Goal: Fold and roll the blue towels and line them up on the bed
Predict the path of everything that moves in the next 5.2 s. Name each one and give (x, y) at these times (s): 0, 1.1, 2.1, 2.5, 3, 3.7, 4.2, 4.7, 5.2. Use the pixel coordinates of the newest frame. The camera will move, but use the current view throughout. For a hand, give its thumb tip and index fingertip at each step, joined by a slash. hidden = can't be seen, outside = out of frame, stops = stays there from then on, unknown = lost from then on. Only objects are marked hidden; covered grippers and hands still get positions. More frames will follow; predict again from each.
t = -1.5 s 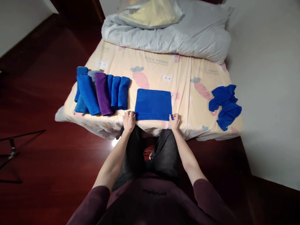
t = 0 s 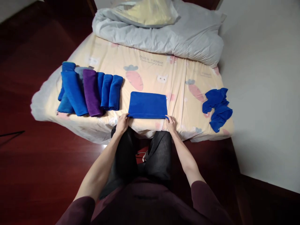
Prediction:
blue towel: (148, 106) (148, 109) (148, 109) (148, 109) (148, 108) (148, 111) stops
left hand: (128, 117)/(131, 114) (129, 116)/(130, 114) (129, 118)/(134, 115) (135, 121)/(134, 115) (128, 120)/(132, 113) (127, 115)/(127, 112) (128, 116)/(129, 113) (130, 119)/(133, 112) (129, 120)/(132, 112)

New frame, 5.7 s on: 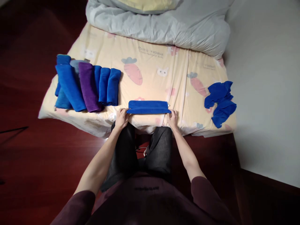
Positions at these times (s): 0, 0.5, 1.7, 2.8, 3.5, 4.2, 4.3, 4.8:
blue towel: (149, 108) (148, 111) (144, 111) (131, 93) (99, 83) stops
left hand: (129, 113)/(131, 109) (127, 110)/(127, 106) (135, 111)/(129, 112) (132, 113)/(125, 100) (111, 103)/(103, 96) (112, 104)/(104, 96) (112, 104)/(104, 96) (112, 103)/(98, 96)
right hand: (169, 113)/(167, 110) (168, 111)/(168, 110) (146, 110)/(145, 100) (111, 93)/(116, 86) (60, 80)/(75, 73) (64, 83)/(79, 77) (63, 83)/(80, 77) (66, 84)/(81, 70)

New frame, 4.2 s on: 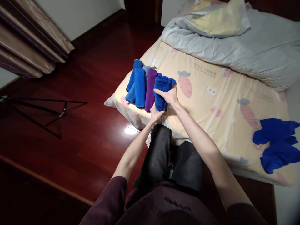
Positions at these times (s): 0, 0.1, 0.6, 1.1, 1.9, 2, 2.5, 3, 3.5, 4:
blue towel: (279, 156) (279, 156) (279, 156) (279, 156) (279, 156) (281, 158) outside outside outside outside
left hand: (164, 109)/(160, 101) (164, 109)/(160, 101) (165, 110)/(157, 100) (163, 118)/(166, 111) (169, 154)/(169, 152) (169, 154)/(169, 151) (169, 155)/(169, 152) (258, 220)/(261, 201) (207, 211)/(214, 210) outside/(201, 207)
right hand: (152, 89)/(159, 85) (152, 88)/(159, 85) (154, 89)/(162, 79) (178, 117)/(185, 106) (256, 163)/(258, 160) (259, 166)/(260, 163) outside unknown

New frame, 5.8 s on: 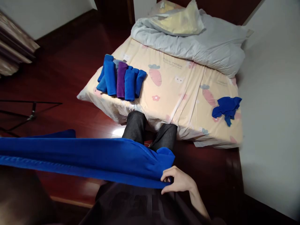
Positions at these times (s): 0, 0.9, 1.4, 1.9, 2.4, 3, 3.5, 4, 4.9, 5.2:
blue towel: (89, 159) (128, 135) (147, 138) (171, 132) (181, 136) (193, 90) (181, 98) (180, 100) (183, 100) (183, 100)
right hand: (160, 196)/(161, 185) (208, 154)/(209, 153) (221, 147)/(218, 147) (242, 152)/(240, 151) (246, 149)/(245, 150) (248, 107)/(250, 103) (211, 121)/(211, 120) (209, 127)/(207, 126) (164, 103)/(162, 97) (184, 108)/(184, 103)

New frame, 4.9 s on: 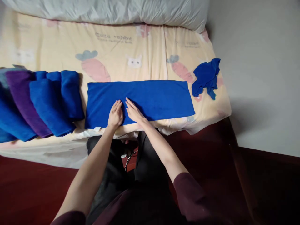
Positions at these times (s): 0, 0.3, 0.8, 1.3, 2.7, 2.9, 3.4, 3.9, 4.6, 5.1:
left hand: (123, 109)/(124, 100) (118, 109)/(122, 102) (93, 107)/(97, 103) (145, 105)/(147, 97) (99, 89)/(92, 81) (99, 89)/(92, 81) (101, 107)/(92, 100) (102, 132)/(95, 123) (108, 148)/(101, 139) (121, 133)/(123, 124)
right hand: (126, 107)/(120, 100) (156, 102)/(154, 95) (187, 101)/(185, 96) (186, 101)/(184, 95) (166, 90)/(166, 83) (183, 87)/(185, 81) (186, 98)/(188, 91) (195, 116)/(194, 109) (149, 125)/(148, 125) (149, 117)/(149, 117)

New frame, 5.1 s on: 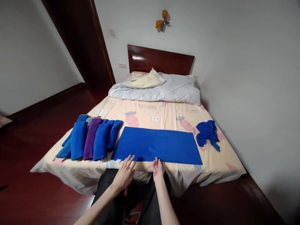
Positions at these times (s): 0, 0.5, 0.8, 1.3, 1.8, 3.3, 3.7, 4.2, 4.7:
blue towel: (157, 145) (157, 145) (158, 145) (164, 145) (179, 148) (147, 177) (148, 120) (144, 146) (145, 146)
left hand: (133, 169)/(137, 162) (160, 135)/(162, 134) (161, 131)/(162, 131) (163, 123)/(164, 121) (167, 107)/(165, 107) (121, 133)/(121, 128) (120, 104)/(115, 96) (126, 158)/(124, 151) (127, 160)/(122, 161)
right hand: (159, 159)/(159, 159) (159, 163)/(157, 161) (159, 164)/(157, 162) (167, 166)/(163, 166) (211, 162)/(207, 157) (186, 141)/(188, 137) (175, 115)/(178, 111) (162, 160)/(165, 154) (162, 161)/(165, 159)

